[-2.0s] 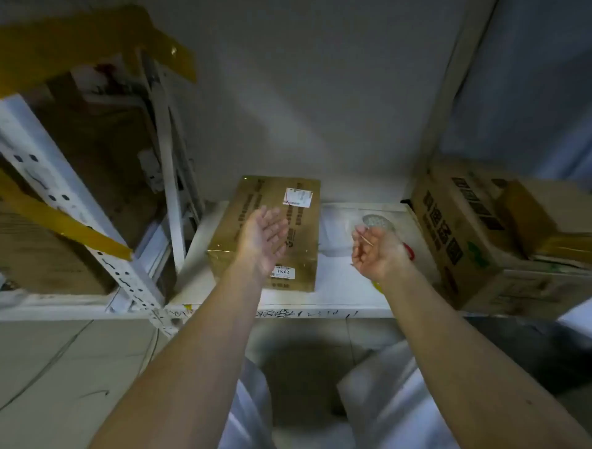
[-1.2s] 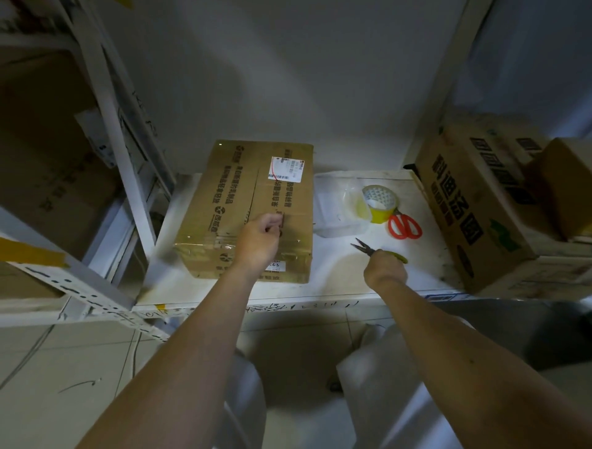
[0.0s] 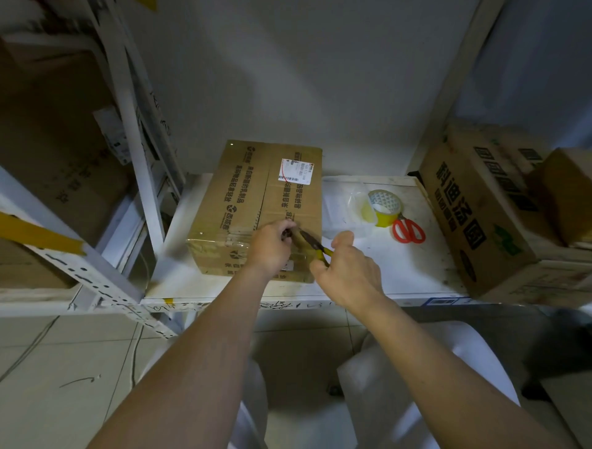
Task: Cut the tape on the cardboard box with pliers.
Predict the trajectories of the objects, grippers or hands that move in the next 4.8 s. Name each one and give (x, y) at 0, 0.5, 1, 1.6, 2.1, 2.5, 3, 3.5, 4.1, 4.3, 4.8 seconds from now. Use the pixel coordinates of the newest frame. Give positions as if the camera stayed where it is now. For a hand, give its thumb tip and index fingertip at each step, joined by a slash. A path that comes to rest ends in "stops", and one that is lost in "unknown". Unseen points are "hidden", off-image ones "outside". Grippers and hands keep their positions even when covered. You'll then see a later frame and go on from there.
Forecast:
taped cardboard box with white label: (261, 208) (261, 208) (261, 208) (261, 208) (261, 208) (261, 208) (261, 208) (261, 208) (261, 208) (258, 210) (237, 219)
yellow-handled pliers: (317, 246) (324, 256) (321, 254) (318, 257) (319, 256) (317, 254) (324, 217) (361, 208) (316, 224) (305, 231) (304, 215)
left hand: (287, 235)/(296, 221) (286, 236)/(295, 221) (287, 237)/(296, 225) (287, 236)/(296, 225) (287, 237)/(296, 225) (287, 236)/(295, 223) (284, 240)/(296, 225) (288, 236)/(296, 222) (261, 226)/(258, 204) (220, 232)/(182, 220) (198, 259)/(199, 268)
right hand: (317, 256)/(333, 243) (331, 273)/(337, 252) (322, 275)/(335, 256) (314, 276)/(323, 263) (320, 279)/(333, 259) (317, 277)/(330, 259) (325, 236)/(335, 228) (359, 221)/(369, 212) (318, 243)/(323, 233) (309, 251)/(317, 237) (311, 232)/(313, 219)

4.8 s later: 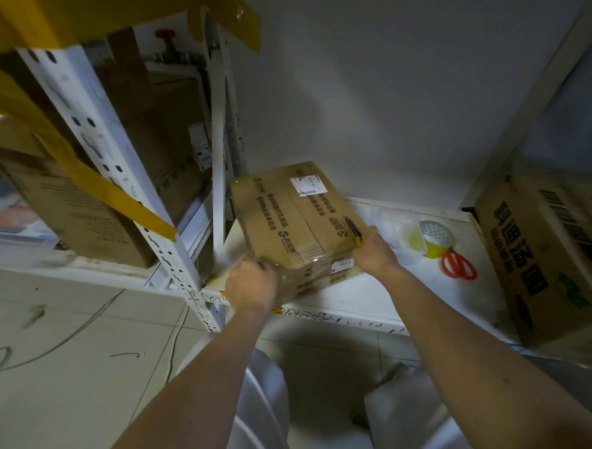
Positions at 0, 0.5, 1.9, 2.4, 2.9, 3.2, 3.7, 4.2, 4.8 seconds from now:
taped cardboard box with white label: (294, 230) (300, 231) (299, 234) (299, 232) (298, 225) (298, 224) (299, 231) (300, 232) (302, 258)
yellow-handled pliers: (357, 234) (334, 259) (318, 286) (326, 232) (407, 229) (410, 237) (353, 242) (348, 253) (370, 269)
left hand: (260, 259)/(258, 267) (279, 263)/(273, 254) (290, 261)/(285, 244) (291, 261)/(289, 249) (333, 243)/(326, 240) (333, 242)/(327, 237) (272, 212)/(264, 202) (248, 186)/(236, 192) (248, 222)/(221, 223)
right hand: (362, 251)/(365, 239) (337, 277)/(346, 261) (324, 300)/(325, 280) (327, 244)/(332, 236) (405, 243)/(413, 238) (405, 249)/(417, 242) (341, 248)/(350, 250) (332, 253)/(346, 259) (356, 276)/(366, 278)

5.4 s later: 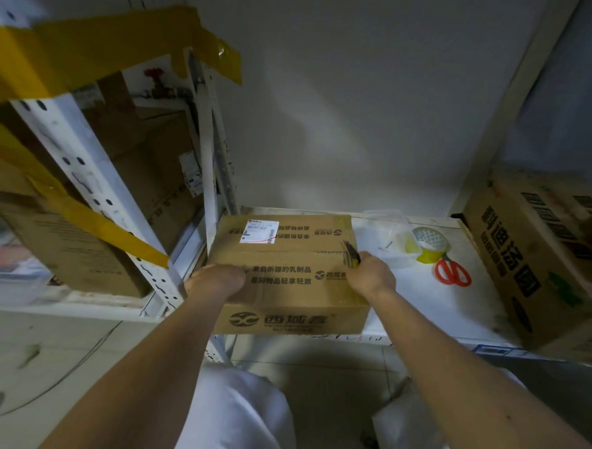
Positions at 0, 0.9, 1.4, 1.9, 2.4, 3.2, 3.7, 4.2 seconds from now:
taped cardboard box with white label: (287, 272) (294, 264) (283, 254) (287, 250) (286, 250) (293, 250) (286, 254) (286, 254)
yellow-handled pliers: (355, 256) (372, 244) (330, 260) (323, 278) (317, 307) (318, 281) (354, 262) (360, 279)
left hand: (234, 264)/(214, 272) (245, 273)/(241, 282) (252, 294)/(253, 305) (290, 278)/(274, 276) (289, 284)/(276, 282) (260, 260)/(229, 239) (280, 282)/(244, 270) (338, 283)/(335, 258)
right hand: (346, 264)/(352, 261) (368, 255)/(365, 251) (325, 269)/(322, 258) (322, 286)/(326, 276) (320, 317)/(329, 302) (309, 292)/(311, 288) (347, 274)/(350, 273) (361, 294)/(375, 282)

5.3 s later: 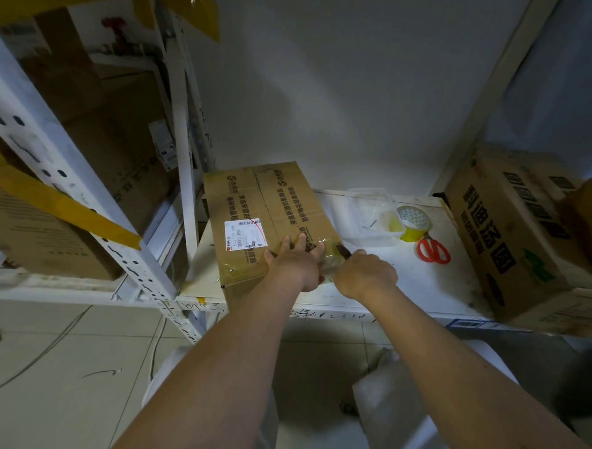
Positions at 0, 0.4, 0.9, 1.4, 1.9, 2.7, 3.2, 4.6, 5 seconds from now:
yellow-handled pliers: (346, 253) (346, 255) (343, 254) (345, 256) (342, 252) (362, 211) (384, 215) (338, 245) (338, 268)
left hand: (320, 277)/(321, 240) (315, 279)/(321, 240) (313, 279)/(323, 241) (307, 280)/(323, 242) (308, 281)/(323, 243) (305, 276)/(323, 244) (311, 269)/(326, 244) (312, 285)/(317, 293) (305, 252)/(300, 231)
right hand: (346, 267)/(358, 260) (351, 277)/(357, 268) (348, 272)/(350, 268) (349, 278)/(362, 263) (342, 273)/(347, 267) (361, 226)/(372, 221) (386, 230)/(395, 224) (331, 260)/(333, 251) (340, 281)/(348, 272)

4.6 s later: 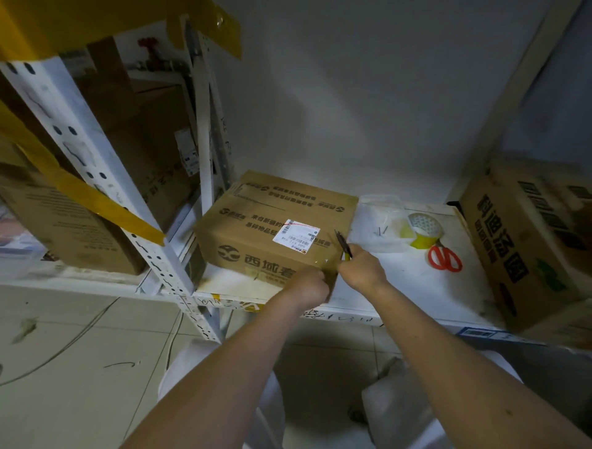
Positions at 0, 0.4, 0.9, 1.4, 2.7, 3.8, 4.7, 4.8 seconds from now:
yellow-handled pliers: (346, 248) (346, 270) (340, 272) (338, 273) (345, 267) (396, 232) (408, 285) (404, 281)
left hand: (320, 286)/(325, 293) (315, 254)/(310, 234) (314, 268)/(317, 243) (304, 270)/(317, 241) (303, 267)/(319, 244) (329, 240)/(320, 238) (332, 240)/(320, 239) (334, 240)/(320, 238)
right hand: (339, 262)/(342, 254) (347, 282)/(356, 275) (340, 292)/(347, 289) (338, 290)/(342, 287) (346, 284)/(353, 276) (394, 245)/(401, 245) (398, 283)/(420, 280) (395, 276)/(415, 276)

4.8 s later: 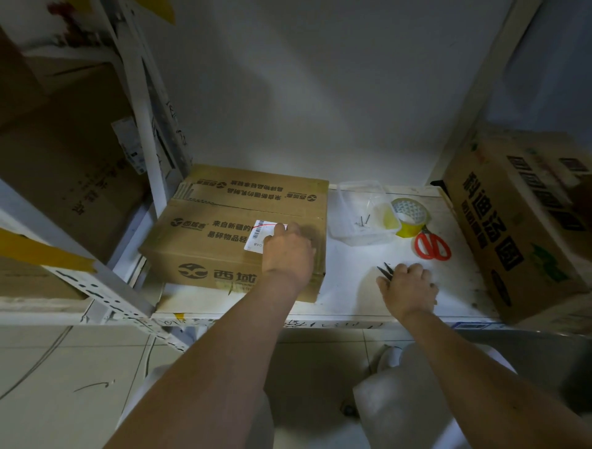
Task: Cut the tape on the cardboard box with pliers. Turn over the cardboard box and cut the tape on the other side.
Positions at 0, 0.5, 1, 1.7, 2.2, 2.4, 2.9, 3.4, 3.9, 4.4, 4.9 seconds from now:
taped cardboard box with white label: (242, 231) (244, 233) (244, 234) (247, 166) (224, 238) (234, 243) (258, 239) stops
yellow-handled pliers: (391, 277) (397, 283) (397, 283) (397, 283) (397, 283) (397, 283) (397, 283) (397, 283) (390, 282) (363, 263) (359, 267)
left hand: (310, 242)/(294, 240) (222, 229)/(189, 215) (208, 230)/(183, 224) (244, 224)/(241, 202) (267, 295)/(283, 281) (278, 304)/(292, 299) (264, 266)/(272, 274) (326, 269)/(313, 234) (331, 268)/(317, 229) (339, 269)/(318, 226) (328, 271)/(317, 225)
right hand: (382, 273)/(402, 270) (321, 254)/(312, 268) (314, 233)/(298, 254) (288, 168)/(308, 171) (246, 245)/(252, 212) (263, 268)/(262, 238) (330, 247)/(324, 248) (379, 306)/(413, 287) (389, 286)/(399, 291) (362, 270)/(371, 260) (361, 272)/(370, 262)

